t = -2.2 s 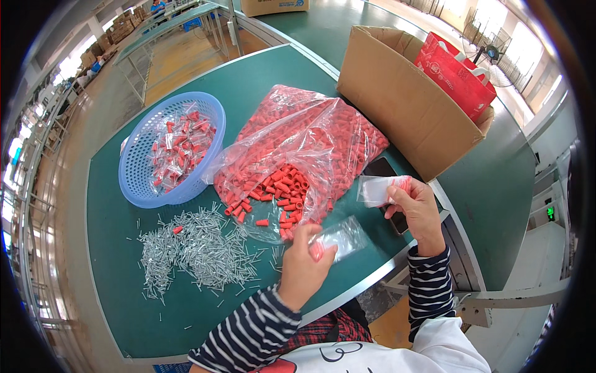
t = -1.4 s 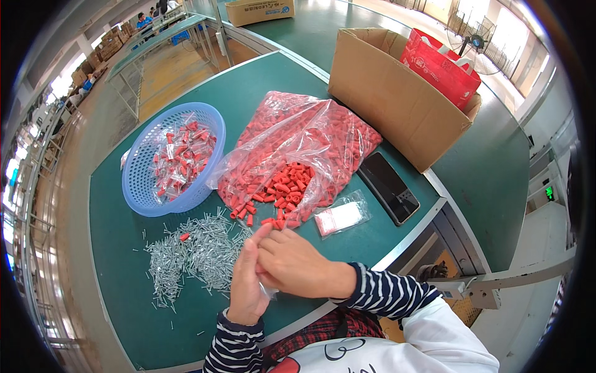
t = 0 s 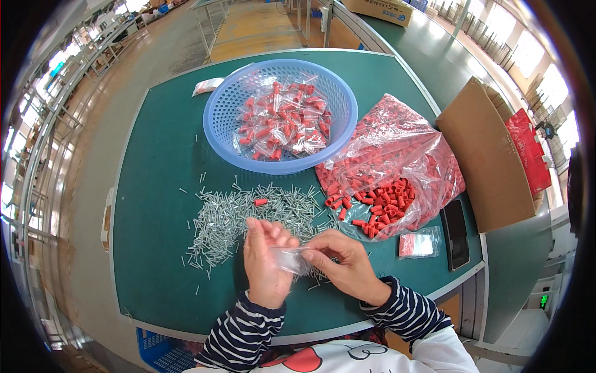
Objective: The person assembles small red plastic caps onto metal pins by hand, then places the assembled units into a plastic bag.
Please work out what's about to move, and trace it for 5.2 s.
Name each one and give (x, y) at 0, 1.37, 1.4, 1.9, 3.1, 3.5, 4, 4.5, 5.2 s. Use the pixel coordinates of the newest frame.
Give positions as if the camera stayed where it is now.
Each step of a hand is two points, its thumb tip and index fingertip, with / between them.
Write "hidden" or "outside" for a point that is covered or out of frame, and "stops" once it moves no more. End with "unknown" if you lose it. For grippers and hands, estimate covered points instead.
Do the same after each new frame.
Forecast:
bunch of small red-striped zip bags: (282, 258) (271, 281) (272, 280) (287, 278) (280, 276) (282, 282) (271, 270) (286, 273) (291, 271)
small clear zip bag: (298, 260) (309, 256) (310, 255) (313, 260) (305, 257) (310, 264) (297, 259) (309, 265) (315, 264)
left hand: (242, 220)/(266, 229) (306, 266)/(301, 261) (306, 265)/(299, 262) (309, 266)/(307, 259) (299, 264)/(295, 264) (309, 275)/(310, 250) (303, 265)/(294, 247) (316, 273)/(309, 257) (323, 272)/(315, 254)
right hand: (305, 257)/(305, 252) (325, 257)/(323, 249) (325, 257)/(324, 249) (320, 262)/(320, 256) (315, 274)/(310, 259) (323, 277)/(312, 269) (348, 243)/(347, 237) (331, 262)/(333, 255) (333, 253)/(336, 246)

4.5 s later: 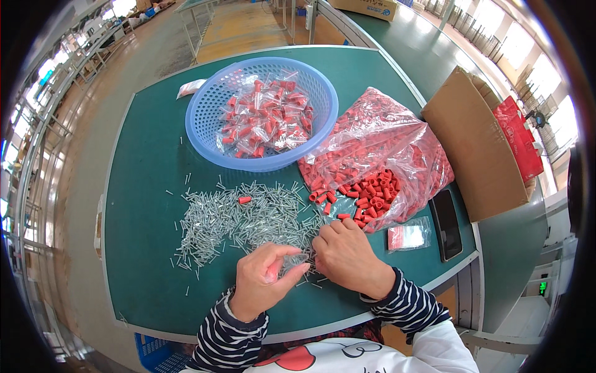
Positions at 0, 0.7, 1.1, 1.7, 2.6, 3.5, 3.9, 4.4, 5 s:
bunch of small red-striped zip bags: (273, 270) (278, 267) (280, 267) (264, 264) (287, 269) (290, 268) (290, 271) (280, 270) (272, 271)
small clear zip bag: (296, 261) (302, 260) (303, 259) (292, 251) (308, 258) (305, 260) (305, 261) (305, 259) (305, 255)
small metal pin: hidden (322, 235) (312, 247) hidden hidden hidden hidden hidden hidden
red plastic cap: hidden hidden hidden hidden (328, 247) (313, 257) (310, 258) stops
left hand: (303, 269)/(296, 253) (310, 268)/(301, 250) (315, 266)/(305, 246) (302, 261)/(291, 242) (317, 268)/(309, 249) (316, 267)/(307, 248) (317, 267)/(308, 246) (316, 268)/(297, 258) (303, 258)/(298, 252)
right hand: (320, 257)/(321, 251) (319, 248)/(322, 241) (312, 258)/(313, 249) (356, 211)/(354, 202) (334, 256)/(325, 237) (321, 265)/(311, 254) (325, 266)/(312, 254) (314, 268)/(302, 253) (312, 250)/(312, 246)

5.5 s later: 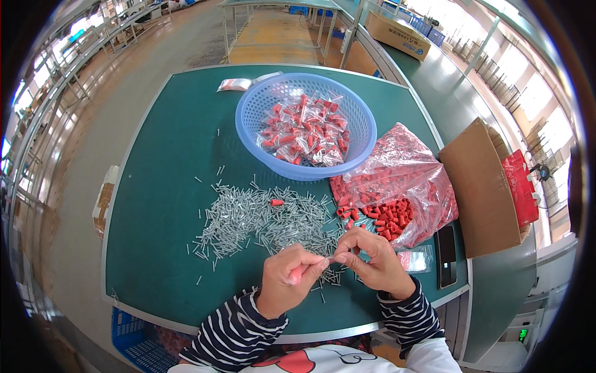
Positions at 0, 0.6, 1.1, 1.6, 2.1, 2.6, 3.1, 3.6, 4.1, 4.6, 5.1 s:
bunch of small red-striped zip bags: (294, 275) (272, 247) (294, 259) (300, 269) (290, 260) (260, 246) (279, 254) (278, 258) (278, 266) (275, 274) (289, 288)
small clear zip bag: hidden hidden hidden (307, 283) (306, 295) (296, 278) (324, 250) (319, 260) (319, 262) (314, 256) (311, 262)
left hand: (324, 266)/(322, 260) (282, 231)/(305, 233) (280, 238)/(311, 238) (281, 236)/(304, 246) (304, 245)/(314, 243) (274, 226)/(284, 227) (315, 253)/(313, 245) (313, 262)/(305, 257) (311, 265)/(311, 256) (310, 268)/(306, 261) (308, 269)/(308, 269)
right hand: (336, 261)/(337, 256) (371, 164)/(368, 157) (297, 276)/(302, 264) (309, 260)/(308, 252) (308, 260)/(307, 250) (300, 286)/(304, 280) (338, 249)/(335, 248) (327, 260)/(322, 253) (325, 261)/(322, 254) (326, 258)/(324, 251) (322, 268)/(323, 264)

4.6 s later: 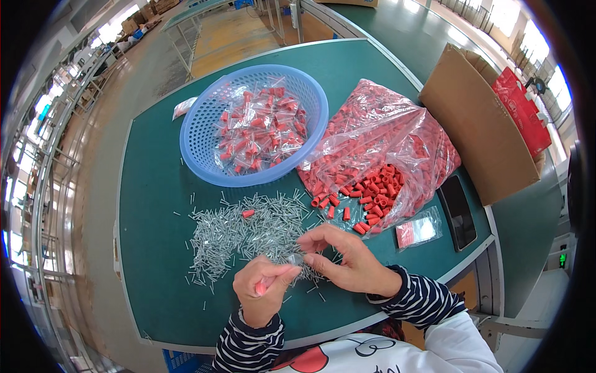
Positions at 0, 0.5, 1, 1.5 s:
bunch of small red-striped zip bags: (262, 286) (282, 295) (274, 281) (263, 278)
right hand: (306, 259)/(303, 252) (308, 270)/(309, 265) (306, 267)/(307, 261) (310, 263)/(313, 257)

